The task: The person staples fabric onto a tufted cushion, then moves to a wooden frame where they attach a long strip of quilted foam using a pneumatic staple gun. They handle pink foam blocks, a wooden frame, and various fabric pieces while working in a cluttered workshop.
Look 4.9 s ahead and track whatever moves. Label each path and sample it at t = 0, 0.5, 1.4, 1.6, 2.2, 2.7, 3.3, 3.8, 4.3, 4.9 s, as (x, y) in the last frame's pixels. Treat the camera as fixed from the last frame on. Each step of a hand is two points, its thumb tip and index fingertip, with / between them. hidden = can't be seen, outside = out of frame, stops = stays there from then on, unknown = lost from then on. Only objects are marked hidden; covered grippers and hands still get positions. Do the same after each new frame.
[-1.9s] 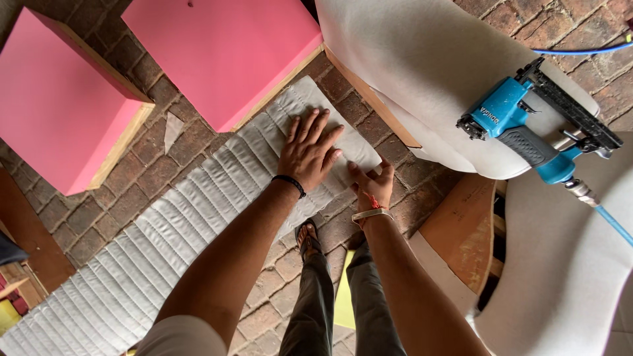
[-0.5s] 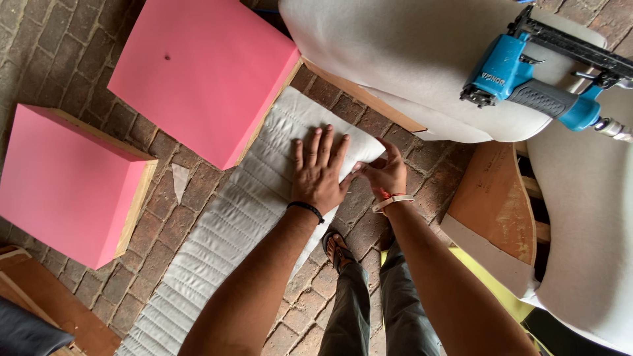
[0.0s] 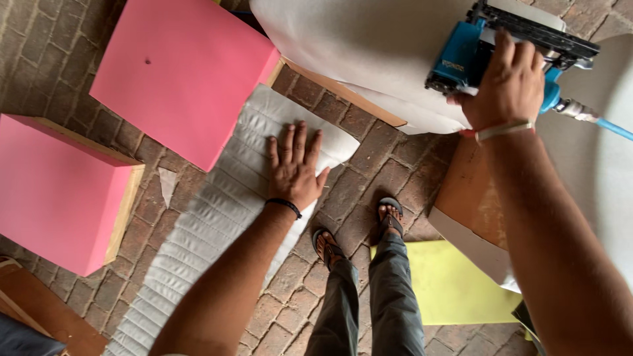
blue pneumatic staple gun: (494, 57) (381, 206) (457, 346) outside (363, 205) (363, 195) (390, 151) (399, 197) (399, 191) (373, 123)
long grey quilted foam strip: (218, 222) (220, 219) (253, 192) (239, 218) (234, 223) (218, 223) (169, 295) (227, 307) (239, 299) (236, 307)
long wooden frame: hidden hidden (336, 259) (336, 259) (336, 259) (243, 250) (128, 240) (174, 260) (180, 257) (180, 261)
left hand: (329, 165)/(317, 127) (321, 173)/(312, 126) (324, 185)/(318, 142) (326, 178)/(317, 136) (321, 173)/(314, 125) (321, 178)/(315, 130) (292, 133)/(257, 120) (326, 158)/(316, 166) (329, 144)/(326, 165) (333, 137)/(331, 154)
right hand: (449, 98)/(503, 26) (363, 214)/(377, 192) outside outside (350, 201)/(356, 192) (350, 191)/(352, 188) (381, 166)/(390, 162) (386, 209)/(404, 210) (390, 212)/(409, 210) (354, 135)/(362, 132)

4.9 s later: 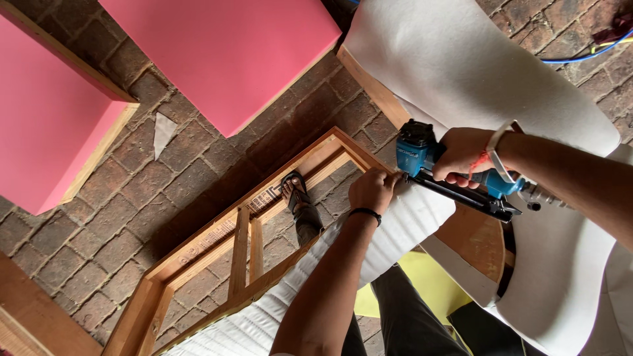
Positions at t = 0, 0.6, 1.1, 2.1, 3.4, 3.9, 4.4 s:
blue pneumatic staple gun: (447, 170) (430, 167) (446, 182) outside outside outside outside
long grey quilted foam strip: (277, 302) (282, 302) (275, 277) (252, 275) (223, 333) (215, 352) outside
long wooden frame: (240, 252) (240, 251) (240, 248) (301, 295) stops
left hand: (405, 169)/(393, 180) (385, 176)/(378, 172) (374, 180)/(367, 169) (237, 340)/(229, 318) outside outside outside
right hand: (440, 181)/(451, 182) (412, 177)/(422, 176) (429, 189)/(438, 193) outside outside outside outside

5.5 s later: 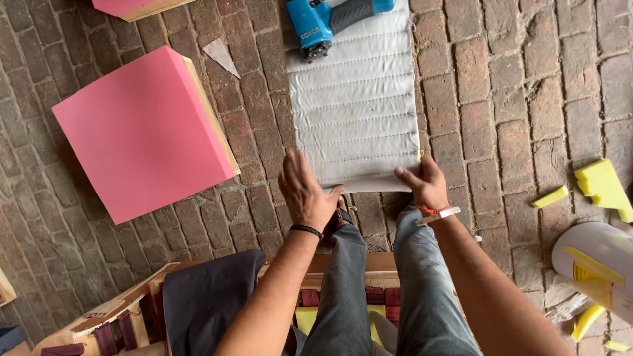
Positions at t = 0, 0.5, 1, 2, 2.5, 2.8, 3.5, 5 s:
blue pneumatic staple gun: (331, 18) (331, 18) (331, 18) (331, 18) (331, 18) (317, 2) (423, 189) (313, 107)
long grey quilted foam strip: (354, 84) (347, 83) (341, 77) (345, 78) (337, 53) outside (318, 63) outside
left hand: (349, 186)/(302, 147) (377, 182)/(379, 143) (339, 168)/(288, 158) (388, 169)/(368, 130) (389, 161)/(362, 128) (386, 159)/(356, 126) (375, 181)/(340, 133) (317, 133)/(319, 135)
right hand: (392, 163)/(402, 161) (389, 162)/(393, 161) (386, 160)/(387, 161) (388, 154)/(389, 162) (396, 88)/(405, 61) (323, 51)/outside (419, 195)/(411, 191) (317, 120)/(324, 111)

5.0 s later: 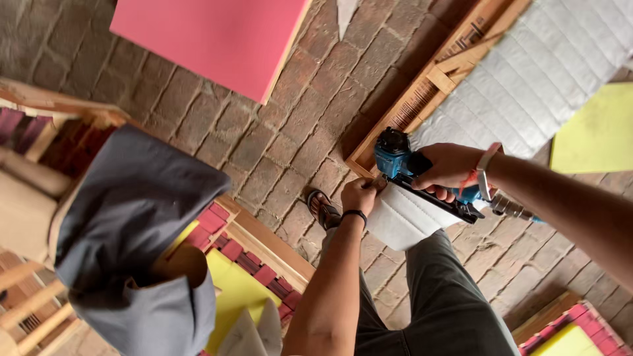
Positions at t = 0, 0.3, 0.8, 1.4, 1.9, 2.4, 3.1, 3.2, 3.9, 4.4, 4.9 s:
blue pneumatic staple gun: (420, 178) (401, 157) (388, 157) (561, 136) outside outside outside outside outside outside outside
long grey quilted foam strip: (534, 84) (533, 56) (535, 50) (545, 81) (555, 41) (526, 32) outside outside (540, 25) (548, 27) (553, 32)
long wooden frame: (455, 64) (452, 48) (451, 51) (489, 38) outside outside outside outside outside outside outside
left hand: (381, 177)/(377, 177) (377, 171)/(365, 168) (363, 186)/(358, 180) (381, 145)/(373, 145) outside/(495, 14) (480, 17)/(463, 32) outside outside outside outside outside
right hand: (412, 187)/(419, 185) (395, 162)/(407, 161) (384, 166)/(398, 158) (538, 145)/(548, 149) (616, 46)/(617, 53) outside outside outside outside outside outside

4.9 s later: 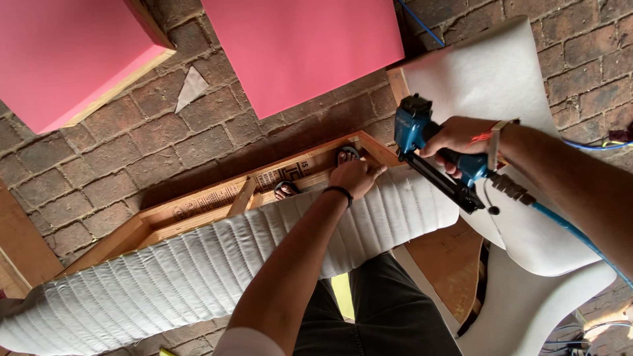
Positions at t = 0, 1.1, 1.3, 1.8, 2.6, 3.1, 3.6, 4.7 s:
blue pneumatic staple gun: (435, 150) (396, 171) (395, 165) (364, 168) (328, 170) (287, 174) (239, 181) (145, 225)
long grey quilted foam strip: (218, 267) (214, 268) (215, 265) (219, 261) (221, 255) (221, 250) (218, 249) (180, 281)
long wooden frame: (242, 198) (241, 197) (238, 195) (233, 194) (214, 193) (197, 195) (199, 187) (148, 211)
left hand: (378, 168)/(369, 182) (348, 160)/(354, 163) (328, 181)/(317, 189) (319, 171)/(308, 173) (273, 186)/(279, 187) (250, 180)/(248, 183) (210, 200)/(212, 196) (153, 225)/(157, 221)
right hand: (422, 157)/(437, 164) (390, 175)/(401, 177) (381, 166)/(397, 171) (355, 172)/(367, 174) (314, 174)/(324, 183) (279, 178)/(289, 185) (227, 183)/(246, 181) (132, 229)/(142, 236)

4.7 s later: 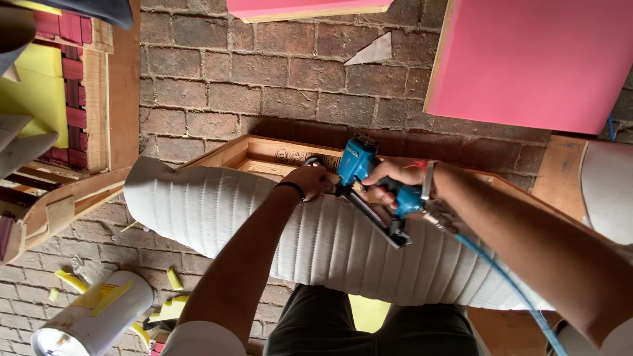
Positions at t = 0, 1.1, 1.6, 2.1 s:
blue pneumatic staple gun: (376, 188) (274, 160) (231, 149) (194, 137)
long grey quilted foam strip: (331, 247) (312, 232) (300, 230) (278, 223)
long wooden frame: (331, 166) (310, 163) (304, 166) (288, 161)
left hand: (334, 183)/(328, 179) (237, 164)/(230, 166) (224, 144)/(232, 134) (140, 134)/(153, 133)
right hand: (362, 185)/(362, 195) (269, 159)/(272, 170) (224, 146)/(235, 151) (186, 136)/(191, 144)

